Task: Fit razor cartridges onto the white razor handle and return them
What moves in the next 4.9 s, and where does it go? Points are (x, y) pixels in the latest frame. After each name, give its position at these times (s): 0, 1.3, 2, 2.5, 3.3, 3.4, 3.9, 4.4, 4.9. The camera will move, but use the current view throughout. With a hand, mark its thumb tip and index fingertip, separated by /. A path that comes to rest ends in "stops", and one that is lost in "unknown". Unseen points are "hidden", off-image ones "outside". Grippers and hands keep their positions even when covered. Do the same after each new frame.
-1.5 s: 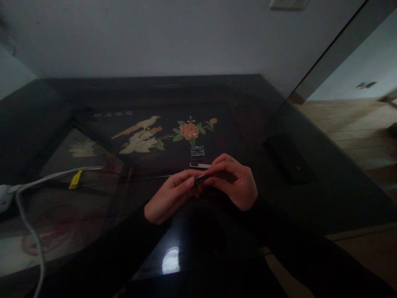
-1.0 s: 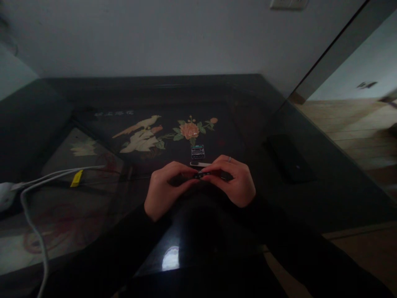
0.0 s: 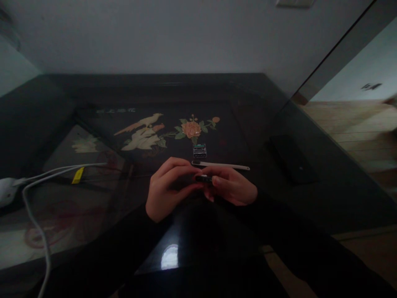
black and green razor cartridge: (204, 178) (206, 182) (211, 177) (215, 160) (217, 163) stops
gray razor handle with chrome and black neck: (198, 171) (196, 169) (194, 167) (189, 167) (198, 170) stops
left hand: (200, 182)/(199, 171) (192, 170)/(191, 166) (200, 174)/(201, 172) (193, 169)/(193, 168) (197, 175)/(200, 175) (197, 175)/(199, 175) (196, 175)/(200, 173) stops
right hand: (212, 179)/(198, 177) (204, 192)/(204, 178) (212, 190)/(203, 171) (214, 171)/(210, 155) (214, 176)/(211, 154) stops

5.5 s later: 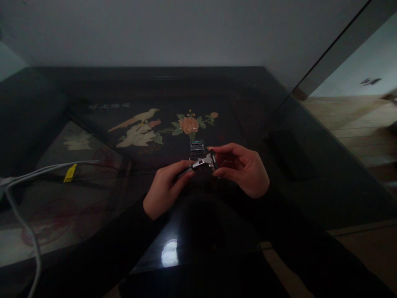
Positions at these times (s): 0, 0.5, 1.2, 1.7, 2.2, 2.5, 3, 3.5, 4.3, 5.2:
black and green razor cartridge: (213, 161) (214, 161) (213, 160) (211, 157) (211, 157) (211, 157) (206, 151) (213, 160) stops
gray razor handle with chrome and black neck: (193, 166) (194, 167) (193, 166) (191, 164) (192, 165) (192, 164) (196, 163) (204, 172) (204, 173) (199, 168)
left hand: (193, 171)/(198, 170) (194, 172)/(200, 168) (194, 171)/(198, 170) (193, 169)/(197, 163) (194, 170)/(198, 168) (194, 170)/(198, 168) (198, 170)/(201, 175) (204, 178)/(208, 185) (204, 177)/(208, 184) (202, 176)/(202, 177)
right hand: (208, 176)/(208, 152) (207, 177)/(208, 153) (207, 174)/(206, 152) (208, 168)/(206, 150) (207, 168)/(203, 149) (207, 169)/(204, 151) (208, 166)/(209, 147) (211, 164)/(210, 160) (212, 163)/(212, 162) (206, 171)/(207, 152)

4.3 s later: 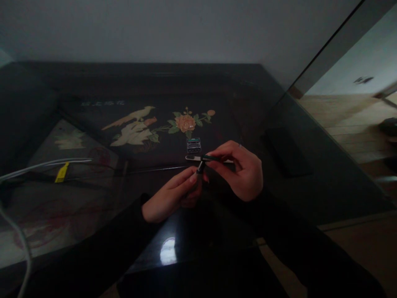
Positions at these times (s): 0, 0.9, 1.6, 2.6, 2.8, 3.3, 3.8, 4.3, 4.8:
black and green razor cartridge: (208, 158) (208, 158) (209, 156) (209, 156) (210, 155) (207, 151) (192, 140) (186, 141) (185, 140)
gray razor handle with chrome and black neck: (200, 171) (195, 166) (193, 165) (192, 165) (193, 165) (192, 161) (189, 165) stops
left hand: (200, 175)/(204, 182) (198, 174)/(198, 175) (194, 171)/(197, 165) (194, 172)/(198, 165) (194, 172)/(199, 165) (196, 171)/(196, 162) (194, 165)/(196, 159) stops
right hand: (207, 161)/(207, 159) (201, 169)/(203, 150) (202, 168)/(203, 152) (203, 167)/(204, 152) (203, 165)/(203, 150) (202, 162)/(202, 146) (213, 150)/(209, 151) (196, 168)/(196, 171) (217, 159)/(215, 156)

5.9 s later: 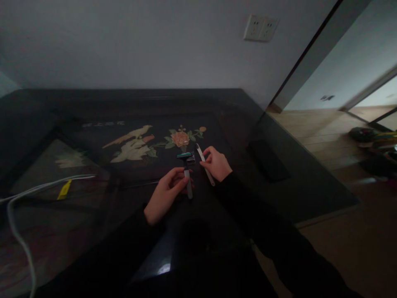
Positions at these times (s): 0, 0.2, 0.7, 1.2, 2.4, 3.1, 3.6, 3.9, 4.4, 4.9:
black and green razor cartridge: (184, 155) (185, 155) (185, 155) (185, 156) (190, 156) (213, 144) (211, 146) stops
gray razor handle with chrome and black neck: (187, 175) (187, 176) (187, 176) (188, 176) (189, 176) (219, 158) (214, 153) (215, 156) stops
left hand: (192, 177)/(190, 173) (192, 177)/(190, 174) (192, 177)/(190, 173) (192, 177)/(190, 173) (192, 178)/(191, 177) (186, 172)/(190, 174) (205, 187)/(211, 179) (207, 184)/(212, 174) (207, 184)/(211, 175) (196, 168)/(198, 157)
right hand: (202, 163)/(203, 156) (200, 161)/(201, 157) (201, 164)/(203, 161) (201, 165)/(199, 163) (183, 171)/(189, 169) (216, 153)/(216, 153) (215, 153)/(217, 154) (215, 157)/(220, 154) (216, 161)/(218, 156) (215, 161)/(219, 155)

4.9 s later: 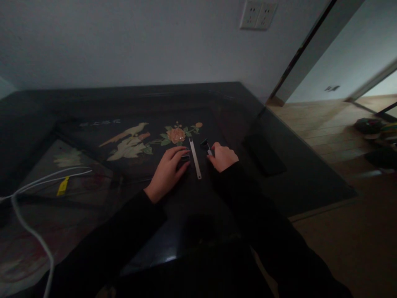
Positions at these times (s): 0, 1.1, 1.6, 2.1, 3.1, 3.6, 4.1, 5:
clear plastic cartridge tray: (184, 157) (180, 179) (181, 181) stops
dark spare razor cartridge: hidden (182, 176) (182, 178) (182, 179) (182, 179) (181, 177) (176, 170) (174, 175)
left hand: (188, 163)/(190, 153) (182, 188)/(185, 170) (182, 187)/(184, 172) (177, 180)/(179, 177) (177, 181)/(179, 177) (175, 177)/(178, 175) (174, 175)/(174, 164) (168, 176)/(179, 171)
right hand: (209, 156)/(213, 151) (210, 158)/(211, 153) (210, 154)/(212, 153) (186, 176)/(184, 175) (185, 179)/(184, 177) (184, 175)/(184, 177) (178, 171)/(182, 171) (176, 172)/(177, 172)

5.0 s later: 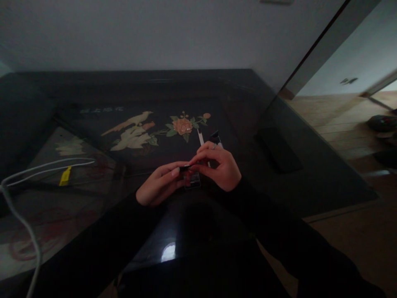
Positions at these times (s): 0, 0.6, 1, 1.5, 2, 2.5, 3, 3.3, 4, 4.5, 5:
clear plastic cartridge tray: (192, 180) (192, 180) (192, 180) (192, 180) (192, 178) (192, 178) (193, 178) (193, 178) (190, 175) (188, 169) (194, 163)
dark spare razor cartridge: (185, 169) (187, 168) (191, 175) (191, 177) (191, 173) (191, 174) (192, 174) (192, 174) (190, 172) (188, 166) (193, 160)
left hand: (180, 170)/(191, 166) (184, 164)/(185, 163) (187, 175)/(187, 177) (185, 177)/(187, 178) (187, 175)/(191, 170) (188, 176)/(191, 170) (189, 176)/(191, 171) (188, 176)/(191, 171) (188, 183)/(189, 168) (186, 176)/(185, 161) (187, 174)/(185, 157)
right hand: (189, 166)/(189, 166) (189, 166)/(193, 168) (191, 175)/(194, 175) (192, 176)/(194, 176) (194, 171)/(196, 169) (193, 175)/(196, 170) (194, 175)/(197, 170) (194, 175)/(197, 170) (191, 169)/(191, 165) (190, 180)/(185, 157) (194, 172)/(189, 151)

